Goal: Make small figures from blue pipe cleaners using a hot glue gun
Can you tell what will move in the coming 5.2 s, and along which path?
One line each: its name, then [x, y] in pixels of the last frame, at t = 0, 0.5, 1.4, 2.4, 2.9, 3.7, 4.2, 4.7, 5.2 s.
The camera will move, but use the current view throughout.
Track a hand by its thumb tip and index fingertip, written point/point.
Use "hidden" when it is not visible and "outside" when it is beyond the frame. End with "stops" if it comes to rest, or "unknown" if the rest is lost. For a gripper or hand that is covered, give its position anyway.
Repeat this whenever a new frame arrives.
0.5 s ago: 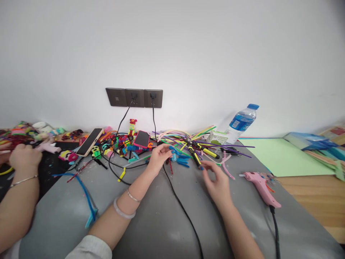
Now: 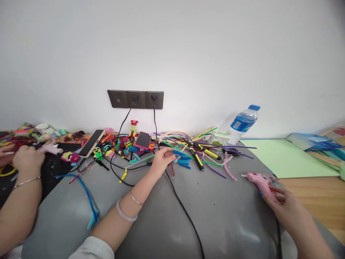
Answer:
pink hot glue gun: hidden hidden [213, 173] [214, 172] [216, 173] [219, 172] [223, 173] [215, 173] [216, 173]
left hand: [179, 155]/[176, 152] [180, 156]/[177, 153] [182, 162]/[180, 157] [181, 160]/[179, 155] [181, 159]/[179, 155] [179, 157]/[177, 153] [180, 157]/[177, 153] stops

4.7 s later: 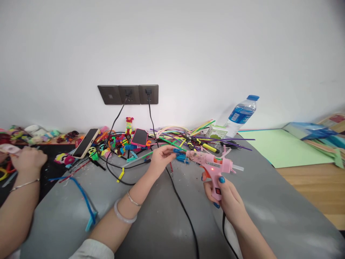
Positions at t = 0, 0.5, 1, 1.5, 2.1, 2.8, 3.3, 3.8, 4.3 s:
pink hot glue gun: [213, 168] [215, 168] [217, 168] [221, 167] [231, 168] [250, 177] stops
left hand: [179, 155]/[177, 151] [179, 155]/[177, 151] [177, 154]/[176, 150] [177, 154]/[176, 151] [173, 150]/[171, 146] [173, 150]/[170, 146] [176, 154]/[173, 150] stops
right hand: [218, 175]/[205, 182] [218, 175]/[206, 183] [221, 176]/[204, 179] [225, 175]/[208, 181] [233, 176]/[226, 188] [240, 174]/[239, 171] [187, 160]/[185, 163] [188, 159]/[186, 163] [196, 158]/[194, 162]

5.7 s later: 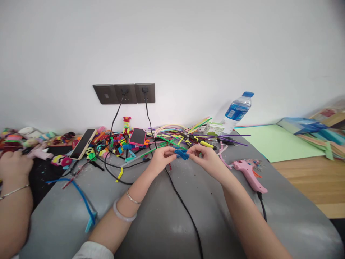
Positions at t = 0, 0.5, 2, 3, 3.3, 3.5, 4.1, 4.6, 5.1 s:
right hand: [188, 155]/[187, 157] [187, 155]/[187, 158] [184, 155]/[185, 159] [184, 156]/[185, 160] [184, 156]/[185, 161] [184, 157]/[185, 161] [184, 157]/[185, 161] [184, 153]/[184, 157] [182, 150]/[182, 154]

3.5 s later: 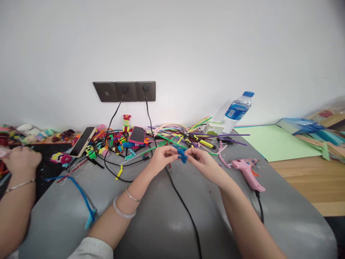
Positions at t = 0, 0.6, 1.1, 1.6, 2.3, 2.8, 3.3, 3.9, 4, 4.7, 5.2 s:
left hand: [183, 157]/[180, 155] [183, 157]/[180, 155] [179, 153]/[178, 152] [181, 158]/[180, 149] [177, 152]/[180, 147] [175, 151]/[178, 146] [173, 150]/[176, 145] stops
right hand: [184, 155]/[185, 160] [184, 155]/[185, 159] [184, 152]/[183, 155] [182, 148]/[182, 153] [181, 150]/[182, 156] [187, 153]/[188, 145] [183, 149]/[182, 145] [185, 150]/[185, 147] stops

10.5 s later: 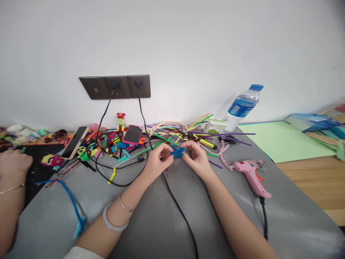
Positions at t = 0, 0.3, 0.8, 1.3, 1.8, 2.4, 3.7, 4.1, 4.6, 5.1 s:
left hand: [172, 157]/[172, 153] [173, 157]/[172, 153] [172, 159]/[173, 155] [172, 158]/[173, 155] [171, 156]/[175, 151] [172, 156]/[178, 151] [172, 152]/[173, 145] [172, 150]/[169, 148] stops

